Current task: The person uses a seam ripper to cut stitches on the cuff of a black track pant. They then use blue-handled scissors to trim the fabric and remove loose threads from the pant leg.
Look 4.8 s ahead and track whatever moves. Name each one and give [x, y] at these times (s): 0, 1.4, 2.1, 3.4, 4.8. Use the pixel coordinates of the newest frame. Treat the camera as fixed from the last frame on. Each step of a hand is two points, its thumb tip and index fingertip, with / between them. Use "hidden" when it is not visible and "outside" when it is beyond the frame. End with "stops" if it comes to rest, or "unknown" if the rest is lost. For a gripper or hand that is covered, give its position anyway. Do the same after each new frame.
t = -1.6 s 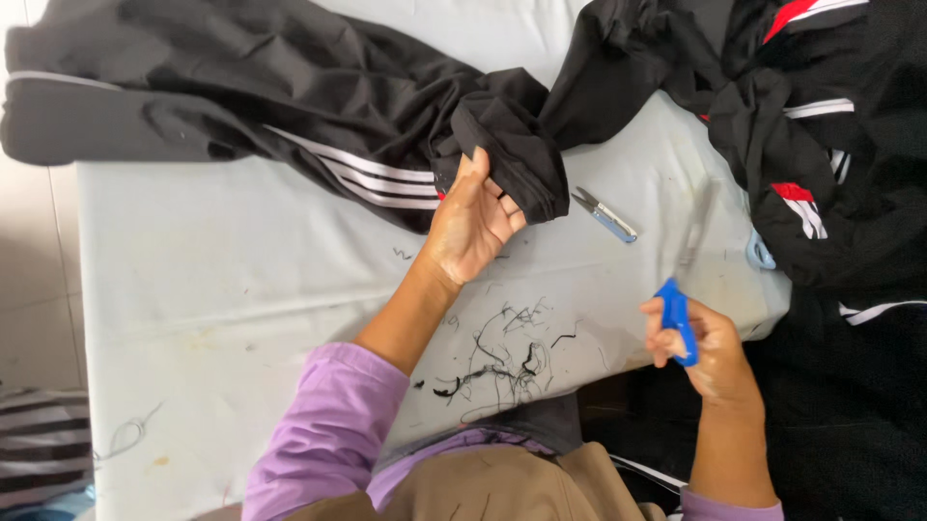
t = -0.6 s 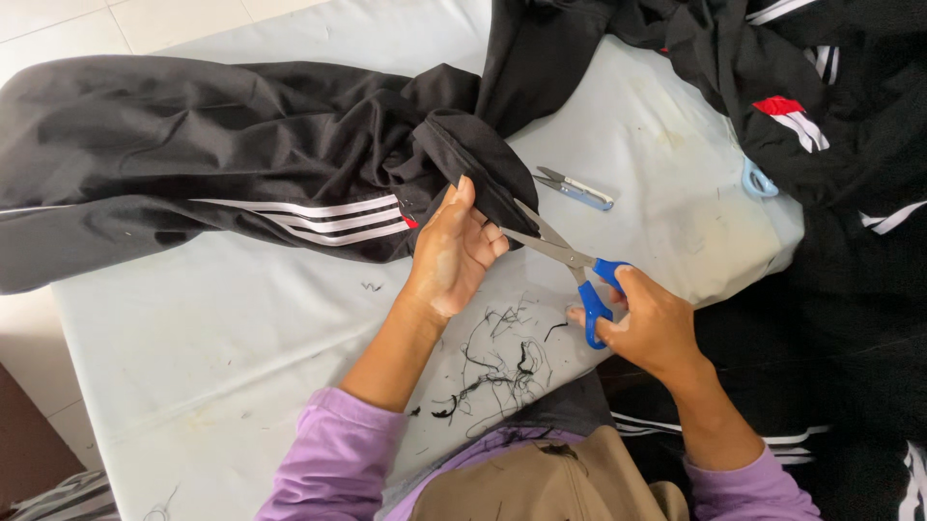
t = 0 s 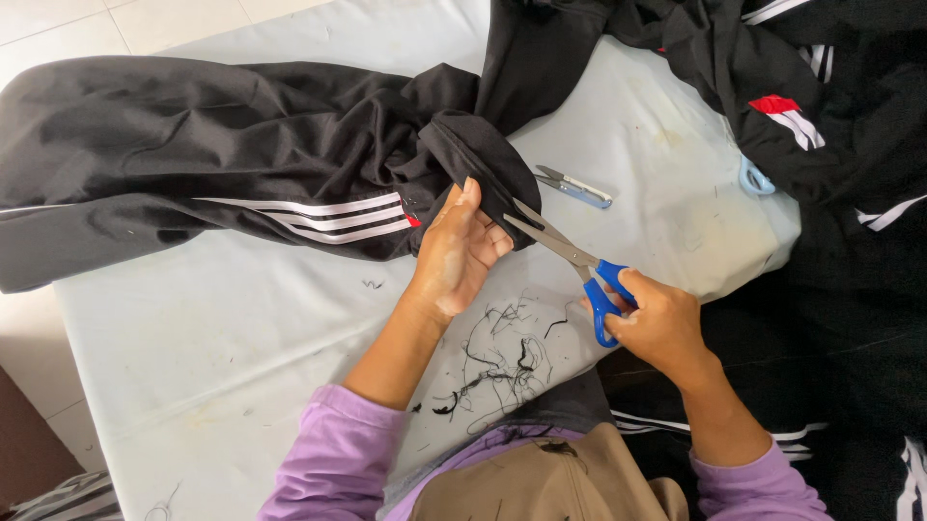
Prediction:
blue-handled scissors: [587, 265] [586, 254] [589, 246] [579, 244] [581, 245]
left hand: [471, 192]/[488, 184] [483, 204]/[482, 179] [483, 202]/[489, 175] [493, 205]/[508, 165] [495, 208]/[507, 172]
right hand: [599, 308]/[616, 302] [608, 295]/[618, 291] [617, 288]/[618, 280] [580, 290]/[606, 282] [602, 297]/[616, 297]

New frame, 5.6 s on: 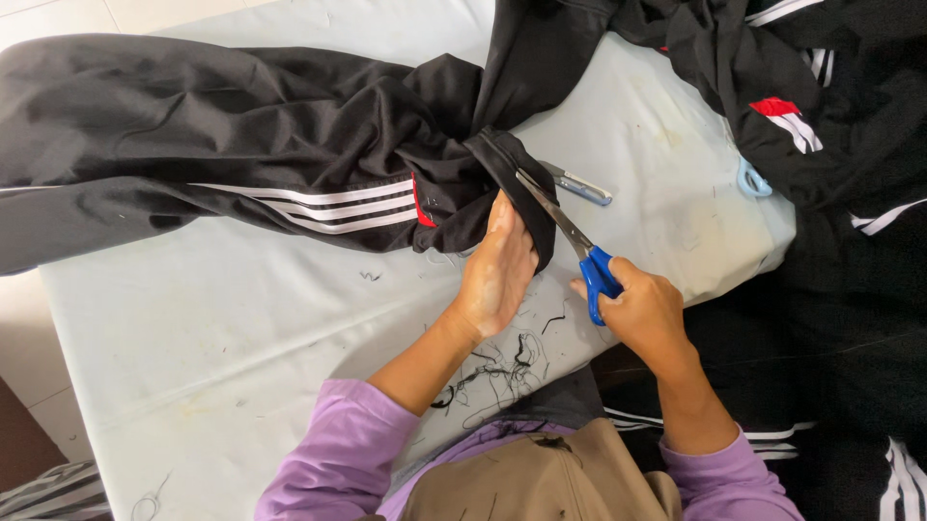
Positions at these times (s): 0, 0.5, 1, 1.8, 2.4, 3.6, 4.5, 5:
black track pants with white stripes: [380, 133] [379, 134] [378, 129] [348, 139] [305, 132] [358, 125] [346, 138] [334, 132]
blue-handled scissors: [581, 242] [583, 239] [632, 181] [662, 163] stops
left hand: [509, 199]/[517, 162] [514, 204]/[523, 171] [486, 191]/[499, 167] [416, 165]/[430, 159] [354, 158]/[380, 150] [509, 187]/[479, 173] [437, 283]/[438, 246] [446, 207]/[448, 209]
right hand: [580, 284]/[612, 293] [597, 283]/[614, 291] [620, 235]/[649, 244] [559, 221]/[558, 217] [500, 153]/[493, 155] [541, 168]/[504, 181] [500, 242]/[483, 240] [496, 260]/[465, 194]

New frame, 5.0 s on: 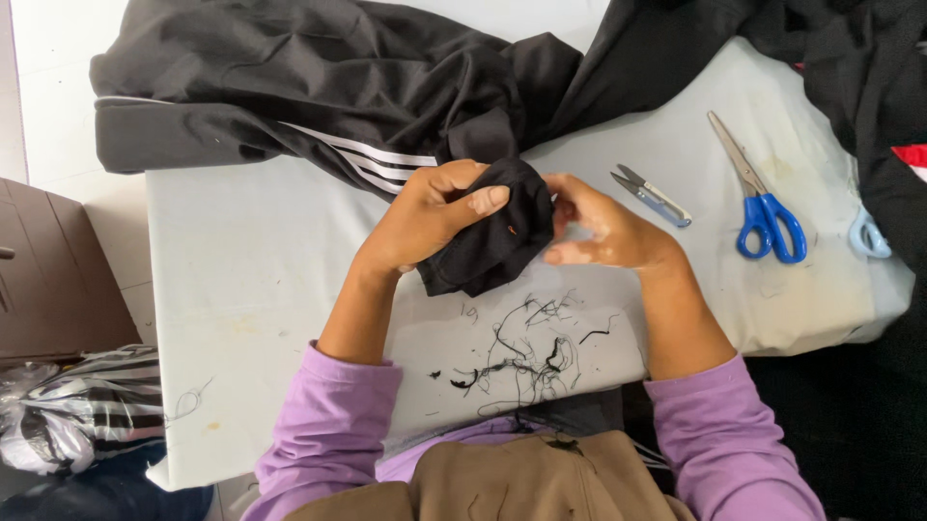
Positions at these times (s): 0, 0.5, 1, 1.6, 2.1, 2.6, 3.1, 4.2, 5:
black track pants with white stripes: [417, 98] [409, 99] [394, 104] [433, 102] [421, 99] [417, 99] [423, 99] [446, 99] [456, 101]
blue-handled scissors: [756, 194] [756, 194] [756, 194] [786, 242] [707, 295] [642, 273] [644, 271] [651, 273] [653, 274]
left hand: [508, 194]/[510, 196] [526, 260]/[525, 239] [518, 249]/[527, 216] [571, 187]/[562, 213] [552, 171]/[577, 162] [546, 178]/[560, 149] [573, 196]/[579, 158] [607, 223]/[601, 167] [620, 238]/[605, 176]
right hand: [547, 259]/[531, 186] [547, 102]/[524, 86] [580, 153]/[589, 116] [790, 287]/[807, 278] [672, 353]/[682, 323] [619, 316]/[656, 302] [635, 315]/[655, 309] [645, 314]/[668, 320] [653, 318]/[670, 318]

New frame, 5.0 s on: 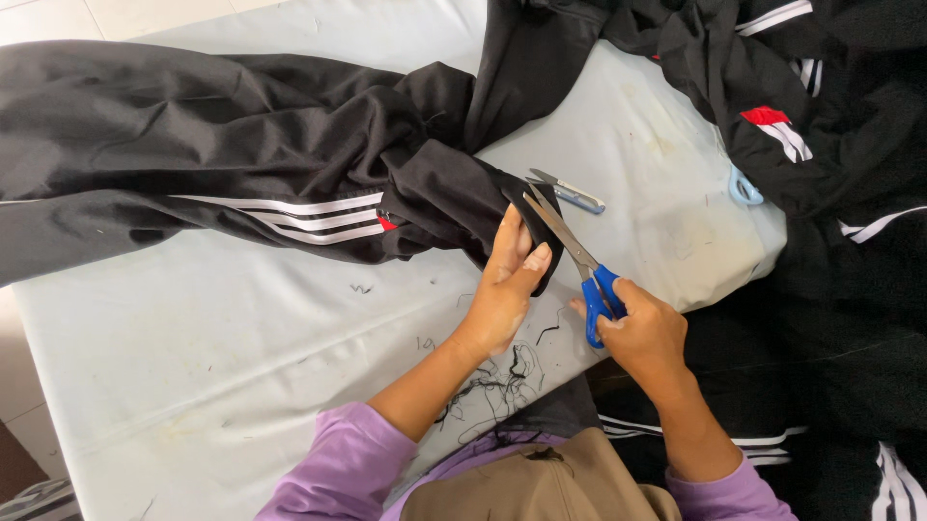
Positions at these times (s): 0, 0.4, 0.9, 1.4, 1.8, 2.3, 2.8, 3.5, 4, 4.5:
black track pants with white stripes: [359, 145] [358, 145] [351, 151] [332, 167] [310, 140] [331, 141] [349, 145] [352, 136] [334, 153] [367, 136]
blue-handled scissors: [585, 265] [634, 234] [688, 165] stops
small light-blue thread snips: [571, 191] [571, 191] [571, 191] [571, 191] [571, 191] [571, 191] [571, 191] [571, 191] [570, 183] [601, 121]
left hand: [549, 244]/[520, 187] [536, 236]/[512, 188] [495, 228]/[507, 210] [415, 213]/[427, 199] [370, 217]/[369, 216] [322, 214]/[329, 208] [375, 210]/[376, 189] [298, 208]/[331, 191] [95, 111]/outside [514, 66]/[483, 8]
right hand: [596, 306]/[610, 302] [609, 271]/[632, 283] [665, 197]/[655, 209] [543, 331]/[546, 344] [473, 211]/[470, 212] [457, 201]/[428, 192] [460, 218]/[451, 212] [513, 155]/[502, 126] [560, 197]/[553, 167] [591, 128]/[599, 114]

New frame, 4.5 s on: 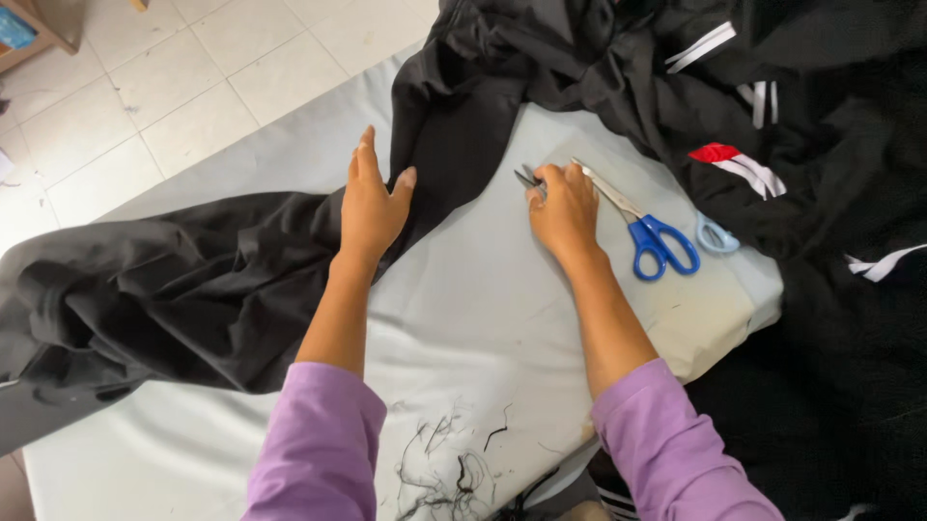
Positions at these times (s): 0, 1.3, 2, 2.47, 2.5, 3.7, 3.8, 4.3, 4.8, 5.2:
black track pants with white stripes: [275, 275] [198, 296] [209, 310] [188, 328] [184, 331] [161, 345] [163, 346] [175, 336] [157, 351] [147, 365]
small light-blue thread snips: [539, 187] [549, 206] stops
left hand: [412, 172]/[370, 129] [152, 272]/[155, 239] [270, 326]/[279, 319] [285, 337]/[300, 338] [282, 338]/[300, 339] [201, 362]/[204, 319] [233, 363]/[223, 316] [357, 360]/[369, 350] [214, 357]/[248, 330] [190, 365]/[205, 328]
right hand: [532, 195]/[538, 179] [441, 224]/[439, 220] [435, 286]/[431, 262] [414, 265]/[391, 276] [406, 270]/[382, 280] [398, 346]/[358, 322] [397, 335]/[359, 302] [417, 285]/[375, 299] [418, 284]/[371, 311] [416, 281]/[421, 280]

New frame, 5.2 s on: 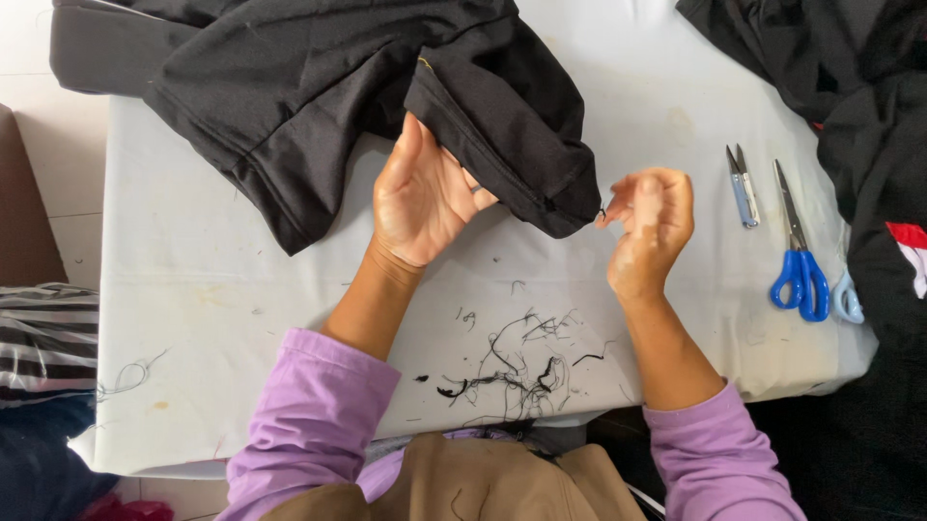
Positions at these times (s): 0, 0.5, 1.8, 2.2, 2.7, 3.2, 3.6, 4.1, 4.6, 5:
black track pants with white stripes: [362, 90] [361, 99] [353, 98] [359, 104] [340, 100] [341, 97] [344, 99] [341, 100] [345, 98] [368, 79]
small light-blue thread snips: [743, 187] [743, 187] [743, 187] [736, 176] [703, 154] [606, 192] [580, 214] [574, 227] [588, 255] [554, 308]
left hand: [410, 119]/[452, 91] [489, 162]/[503, 133] [495, 149]/[504, 129] [529, 188]/[526, 156] [455, 136]/[470, 120] [480, 160]/[465, 106] [486, 161]/[466, 106] [496, 166]/[477, 108] [505, 172]/[485, 110] [492, 158]/[487, 111]
right hand: [650, 178]/[637, 181] [581, 188]/[575, 207] [568, 302]/[571, 312] [724, 186]/[745, 172] [709, 154]/[704, 150] [595, 199]/[599, 177] [563, 214]/[571, 209] [555, 227]/[565, 221] [555, 233]/[584, 215] [530, 277]/[530, 281]

